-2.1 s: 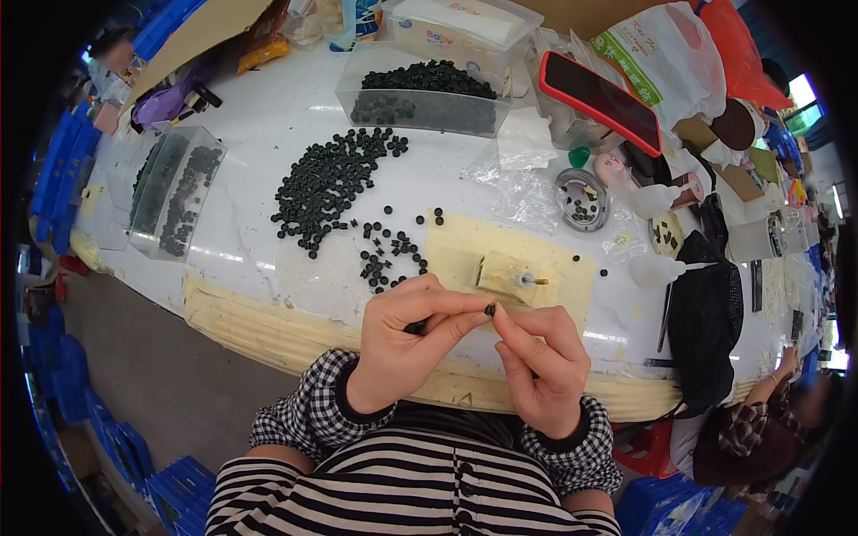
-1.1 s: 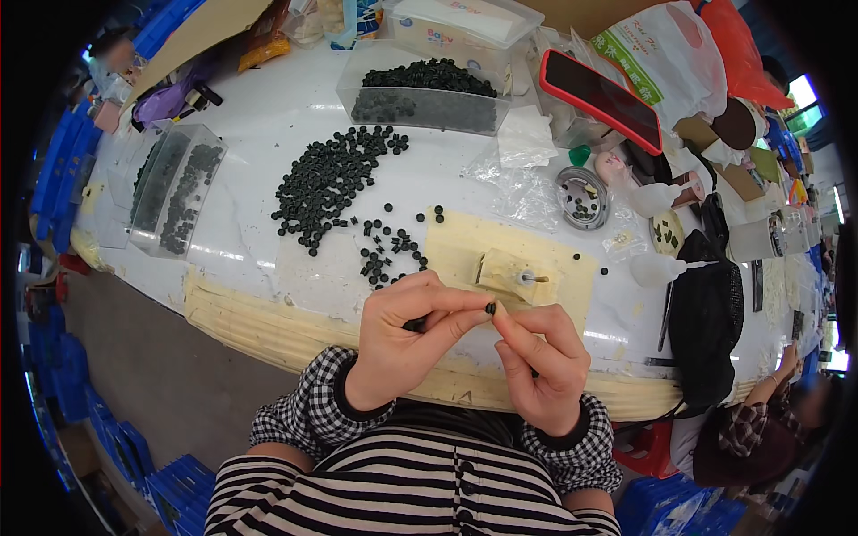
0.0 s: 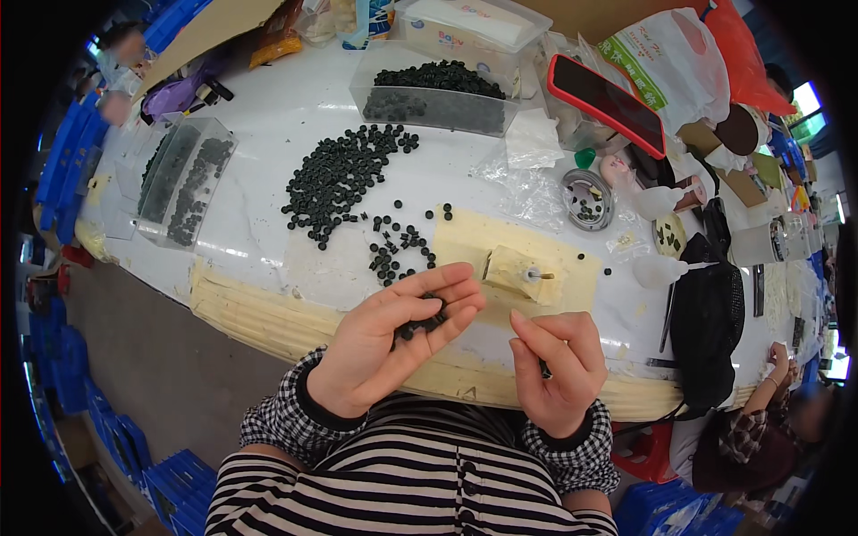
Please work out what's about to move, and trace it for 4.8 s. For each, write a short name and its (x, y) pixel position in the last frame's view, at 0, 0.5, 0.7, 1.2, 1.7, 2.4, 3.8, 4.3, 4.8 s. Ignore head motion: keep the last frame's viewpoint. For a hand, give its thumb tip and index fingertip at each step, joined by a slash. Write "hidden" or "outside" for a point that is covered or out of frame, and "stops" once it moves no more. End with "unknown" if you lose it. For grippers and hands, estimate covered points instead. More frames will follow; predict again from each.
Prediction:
small black round part: hidden hidden hidden (497, 343) (336, 252) (352, 246) (367, 264) (404, 291) (409, 302)
handful of small black parts: (421, 322) (452, 361) (453, 360) (460, 364) (321, 293) (332, 285) (343, 304) (365, 307) (364, 312)
left hand: (429, 297)/(461, 269) (464, 357)/(498, 322) (462, 350)/(498, 318) (474, 333)/(501, 335) (323, 251)/(342, 248) (336, 241)/(353, 240) (350, 260)/(369, 258) (389, 286)/(409, 285) (392, 297)/(410, 295)
right hand: (514, 339)/(517, 314) (494, 365)/(484, 341) (495, 358)/(493, 336) (505, 354)/(511, 338) (446, 324)/(448, 302) (437, 311)/(442, 297) (438, 321)/(438, 308) (446, 310)/(438, 290) (439, 321)/(440, 304)

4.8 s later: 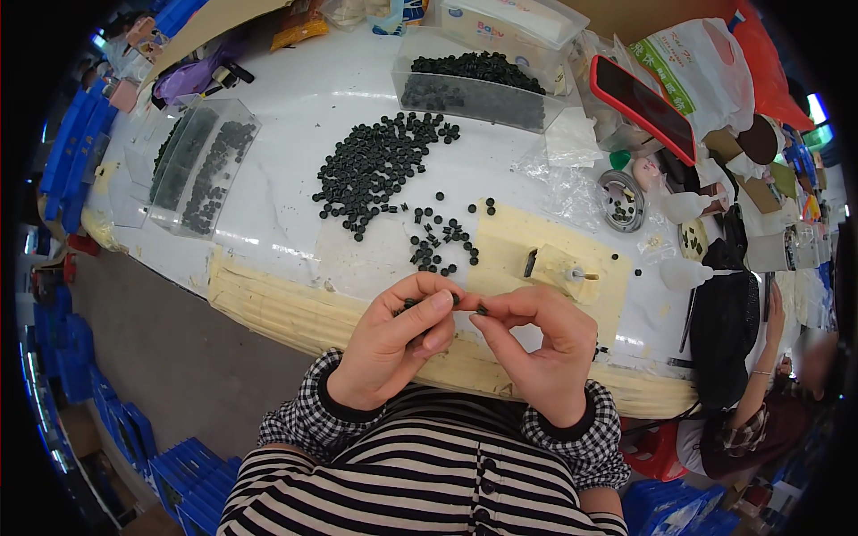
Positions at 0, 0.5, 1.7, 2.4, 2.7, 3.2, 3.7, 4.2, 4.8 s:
small black round part: (454, 299) (455, 302) (446, 290) (501, 295) (510, 298) (510, 293) (516, 294) (531, 311) (531, 309)
handful of small black parts: (408, 308) (408, 310) (399, 307) (450, 304) (460, 305) (461, 300) (467, 300) (478, 313) (479, 312)
thin needle applicator: (590, 277) (590, 277) (590, 277) (590, 277) (590, 277) (590, 277) (594, 278) (589, 308) (586, 308)
left hand: (438, 294)/(456, 292) (439, 297)/(456, 296) (426, 292)/(445, 274) (481, 295)/(505, 280) (489, 301)/(513, 285) (493, 296)/(517, 278) (499, 294)/(519, 278) (514, 312)/(535, 295) (514, 308)/(535, 292)
right hand: (484, 319)/(488, 302) (488, 323)/(492, 316) (495, 346)/(515, 332) unknown

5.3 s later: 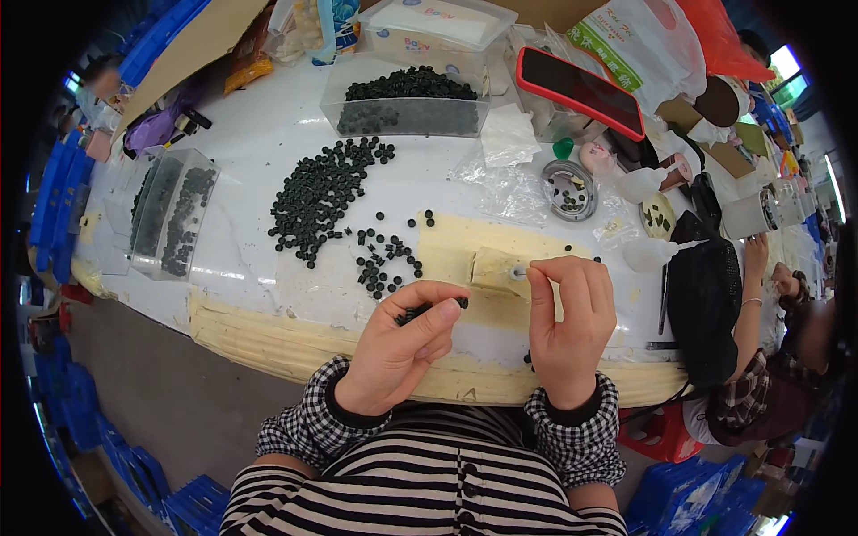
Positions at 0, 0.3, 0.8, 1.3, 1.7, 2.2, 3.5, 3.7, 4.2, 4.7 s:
small black round part: (463, 303) (461, 305) (481, 314) (486, 312) (489, 311) (479, 306) stops
left hand: (446, 309)/(462, 295) (456, 317)/(465, 296) (472, 324)/(480, 301) (410, 271)/(465, 292) (476, 324)/(483, 300) (468, 319)/(470, 293) stops
right hand: (535, 273)/(545, 268) (535, 295)/(545, 269) (493, 321)/(495, 304) unknown

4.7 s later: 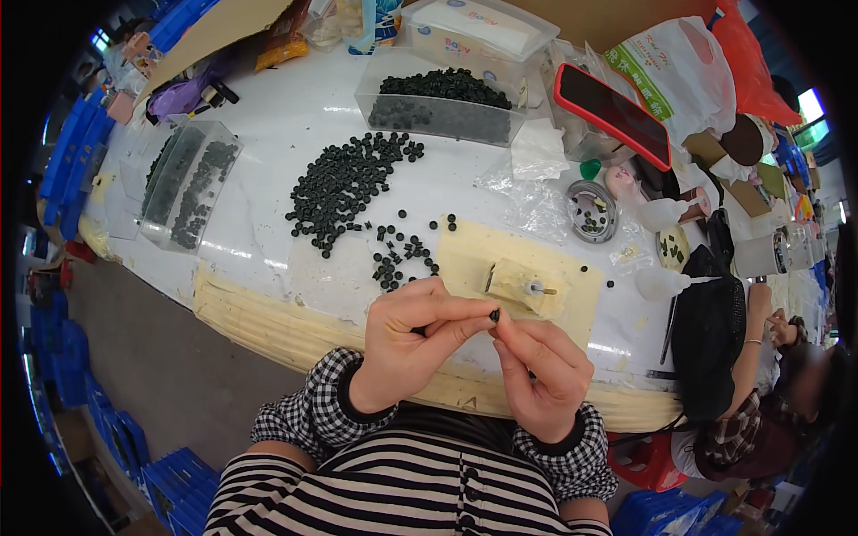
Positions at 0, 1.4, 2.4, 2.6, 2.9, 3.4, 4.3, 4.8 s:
small black round part: (495, 315) (495, 315) (466, 290) (476, 298) (489, 313) (497, 323) stops
handful of small black parts: (418, 330) (419, 328) (403, 309) (407, 315) (414, 325) (422, 333) stops
left hand: (481, 325)/(491, 300) (482, 326)/(491, 303) (460, 302)/(465, 282) (468, 308)/(471, 287) (478, 321)/(482, 301) (483, 332)/(494, 313) stops
right hand: (497, 340)/(500, 313) (500, 341)/(500, 316) (529, 440)/(468, 443) (545, 425)/(471, 419) (517, 468)/(482, 444) (507, 366)/(507, 327) (509, 366)/(503, 332) (502, 360)/(501, 330)

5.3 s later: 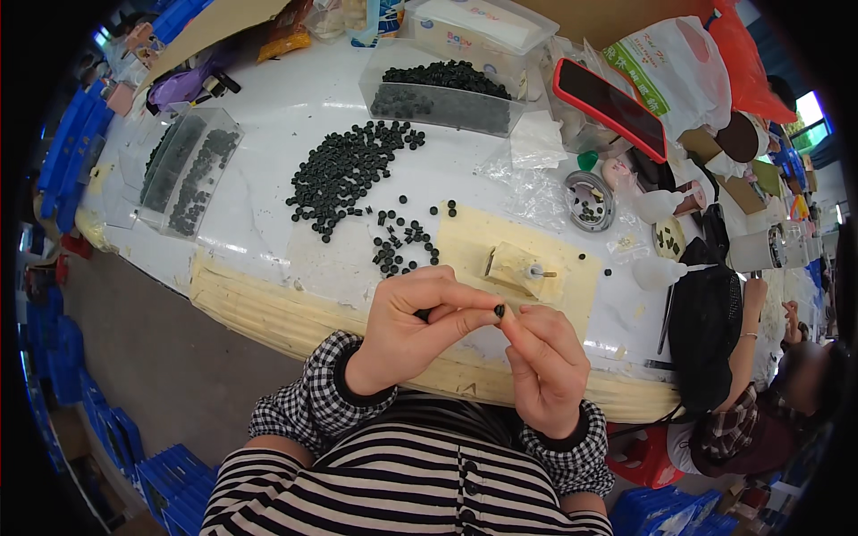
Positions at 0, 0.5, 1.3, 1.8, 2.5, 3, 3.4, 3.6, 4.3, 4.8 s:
small black round part: (499, 310) (501, 310) (444, 277) hidden hidden hidden hidden hidden hidden hidden
small black round part: hidden hidden hidden hidden (479, 322) (501, 335) (499, 334) (495, 332) (483, 308) (489, 316)
handful of small black parts: (422, 315) (424, 315) (385, 299) (372, 303) (442, 340) (439, 367) hidden hidden hidden hidden
thin needle applicator: (548, 275) (548, 275) (548, 275) (548, 275) (548, 275) (548, 275) (548, 275) (548, 275) (571, 313) (534, 309)
left hand: (487, 319)/(497, 299) (488, 321)/(496, 298) (430, 287)/(437, 269) (375, 246)/(400, 254) (452, 304)/(496, 298) (481, 329)/(502, 337) (480, 326)/(501, 332) (479, 324)/(503, 328) (470, 305)/(497, 309) (472, 308)/(497, 318)
right hand: (501, 344)/(502, 313) (502, 345)/(501, 315) (577, 345)/(584, 318) (531, 342)/(555, 332) (492, 351)/(492, 335) (503, 345)/(513, 338) (501, 343)/(518, 329) (504, 342)/(506, 326) (574, 309)/(586, 300) (542, 306)/(538, 297)

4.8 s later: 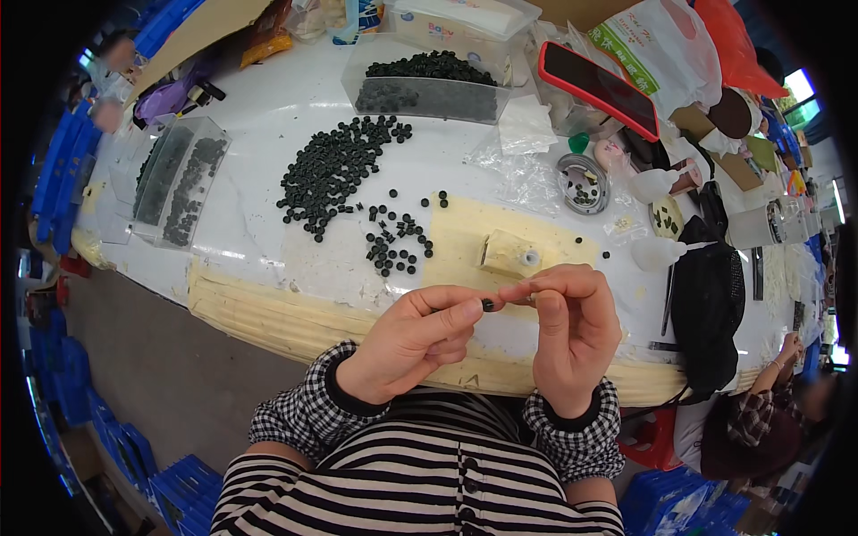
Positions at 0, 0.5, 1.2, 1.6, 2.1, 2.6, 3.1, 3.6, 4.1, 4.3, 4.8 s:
thin needle applicator: (531, 296) (529, 297) (544, 254) stops
left hand: (468, 298)/(495, 307) (469, 301)/(495, 304) (466, 313)/(475, 297) (472, 314)/(480, 285) (466, 311)/(468, 290) (470, 312)/(475, 294) stops
right hand: (540, 293)/(535, 283) (539, 292)/(534, 285) (546, 288)/(555, 261) (489, 335)/(489, 302) (488, 335)/(487, 301) (487, 338)/(485, 303) (487, 337)/(486, 304) (488, 337)/(485, 307) stops

